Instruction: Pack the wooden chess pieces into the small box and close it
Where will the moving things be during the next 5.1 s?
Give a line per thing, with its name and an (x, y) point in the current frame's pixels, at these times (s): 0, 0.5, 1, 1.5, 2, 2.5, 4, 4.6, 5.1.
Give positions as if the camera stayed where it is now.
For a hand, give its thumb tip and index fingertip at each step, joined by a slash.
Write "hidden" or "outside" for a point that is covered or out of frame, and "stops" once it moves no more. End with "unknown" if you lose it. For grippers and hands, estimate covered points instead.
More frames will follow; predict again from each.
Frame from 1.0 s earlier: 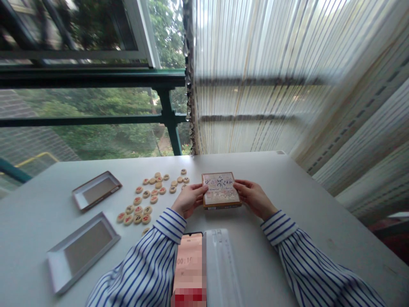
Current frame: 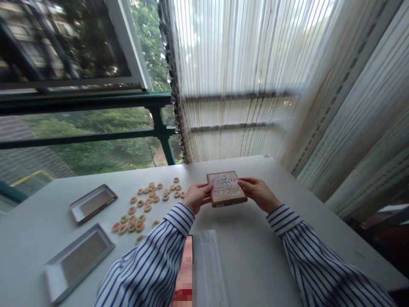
closed brown box with printed lid: (226, 188) (242, 186) (250, 182) (249, 180) (249, 180) (248, 182) (247, 179) (242, 179) (247, 180)
left hand: (214, 186)/(216, 186) (232, 183)/(229, 183) (241, 180)/(237, 179) (241, 178)/(237, 180) unknown
right hand: (238, 182)/(237, 181) (253, 181)/(252, 179) (259, 177)/(259, 176) (258, 175)/(257, 175) (258, 175)/(257, 175) (258, 176)/(257, 176) (254, 181)/(251, 173) (246, 178)/(242, 171) (255, 178)/(255, 170)

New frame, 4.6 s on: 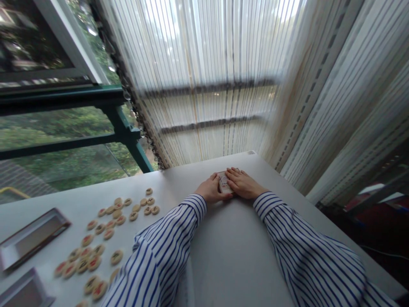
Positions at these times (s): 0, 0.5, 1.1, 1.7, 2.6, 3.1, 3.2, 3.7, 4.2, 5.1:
left hand: (232, 197)/(220, 175) (232, 197)/(219, 174) (227, 201)/(226, 185) (227, 200)/(227, 186) (229, 197)/(226, 185) (229, 199)/(226, 185) (228, 199)/(226, 186) (227, 199)/(226, 186) (228, 191)/(222, 175) (229, 197)/(224, 179)
right hand: (228, 181)/(225, 172) (238, 181)/(238, 170) (242, 194)/(239, 181) (242, 195)/(239, 181) (244, 190)/(241, 180) (246, 191)/(242, 181) (246, 192)/(242, 181) (246, 191)/(242, 181) (242, 182)/(240, 172) (238, 184)/(236, 172)

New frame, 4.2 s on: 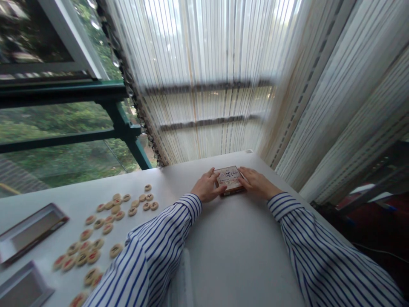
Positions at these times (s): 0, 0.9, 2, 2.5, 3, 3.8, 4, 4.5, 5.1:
left hand: (226, 187)/(220, 173) (227, 194)/(221, 177) (222, 196)/(225, 186) unknown
right hand: (239, 179)/(237, 170) (235, 181)/(233, 169) (241, 190)/(237, 179) (241, 191)/(237, 179) (241, 191)/(239, 176) (196, 210)/(190, 200) (184, 217)/(179, 208) (158, 230)/(157, 221) (128, 245)/(130, 239)

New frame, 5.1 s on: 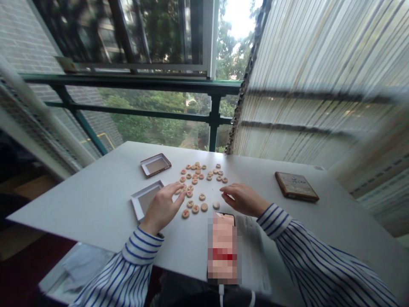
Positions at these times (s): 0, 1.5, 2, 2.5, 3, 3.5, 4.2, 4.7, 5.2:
white open box base with brown floor: (147, 200) (154, 200) (154, 197) (160, 189) (174, 183) (193, 180) (215, 176) (229, 175) (240, 175)
left hand: (185, 192)/(186, 186) (136, 206)/(134, 199) (134, 205)/(134, 195) (141, 197)/(134, 188) (157, 190)/(153, 181) (178, 184)/(174, 173) (202, 183)/(197, 168) (216, 181)/(212, 170) (229, 180)/(226, 170)
right hand: (224, 196)/(220, 193) (171, 193)/(175, 196) (170, 193)/(173, 196) (177, 188)/(178, 190) (191, 187)/(190, 185) (210, 186)/(207, 184) (233, 186)/(231, 181) (248, 187)/(244, 182) (258, 190)/(255, 181)

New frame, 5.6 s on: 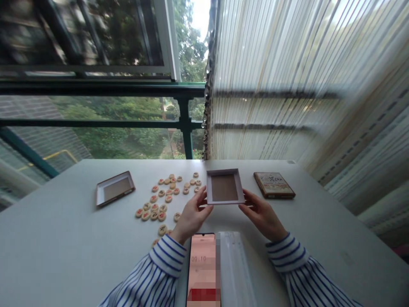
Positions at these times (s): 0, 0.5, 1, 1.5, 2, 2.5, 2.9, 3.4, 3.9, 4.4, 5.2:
white open box base with brown floor: (224, 187) (227, 193) (228, 198) stops
left hand: (213, 205)/(209, 186) (214, 208)/(213, 195) (215, 211)/(214, 199) (215, 212)/(215, 201) (216, 211)/(215, 202) (216, 211)/(216, 203) (217, 211)/(217, 203) (200, 195)/(202, 189) (191, 185)/(192, 180) (198, 181)/(199, 175) (205, 190)/(206, 188)
right hand: (240, 205)/(240, 190) (243, 209)/(241, 197) (243, 212)/(241, 202) (244, 214)/(242, 205) (245, 212)/(244, 204) (246, 212)/(244, 204) (246, 211)/(245, 203) (247, 209)/(246, 198) (248, 203)/(245, 195) (237, 186)/(231, 182) (224, 187)/(221, 184)

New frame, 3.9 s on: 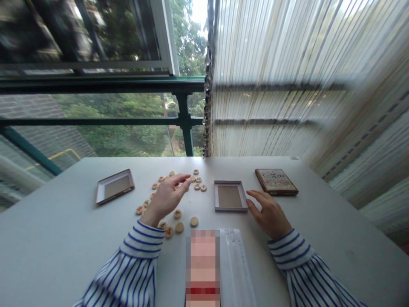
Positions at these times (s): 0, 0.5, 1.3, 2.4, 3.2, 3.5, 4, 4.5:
round wooden chess piece: (203, 188) (203, 188) (204, 187) (207, 180) (221, 182) (223, 182) (230, 184) (229, 186)
left hand: (190, 182)/(191, 177) (197, 179)/(199, 172) (205, 188)/(206, 185) (208, 184)/(208, 180) (223, 187)/(223, 181) (226, 188)/(226, 182) (227, 184)/(229, 184) (228, 186)/(228, 186)
right hand: (249, 200)/(245, 192) (237, 183)/(231, 179) (224, 184)/(221, 181) (226, 183)/(223, 179) (226, 180)/(222, 182) (227, 182)/(222, 183) (233, 183)/(228, 182) (234, 185)/(228, 186)

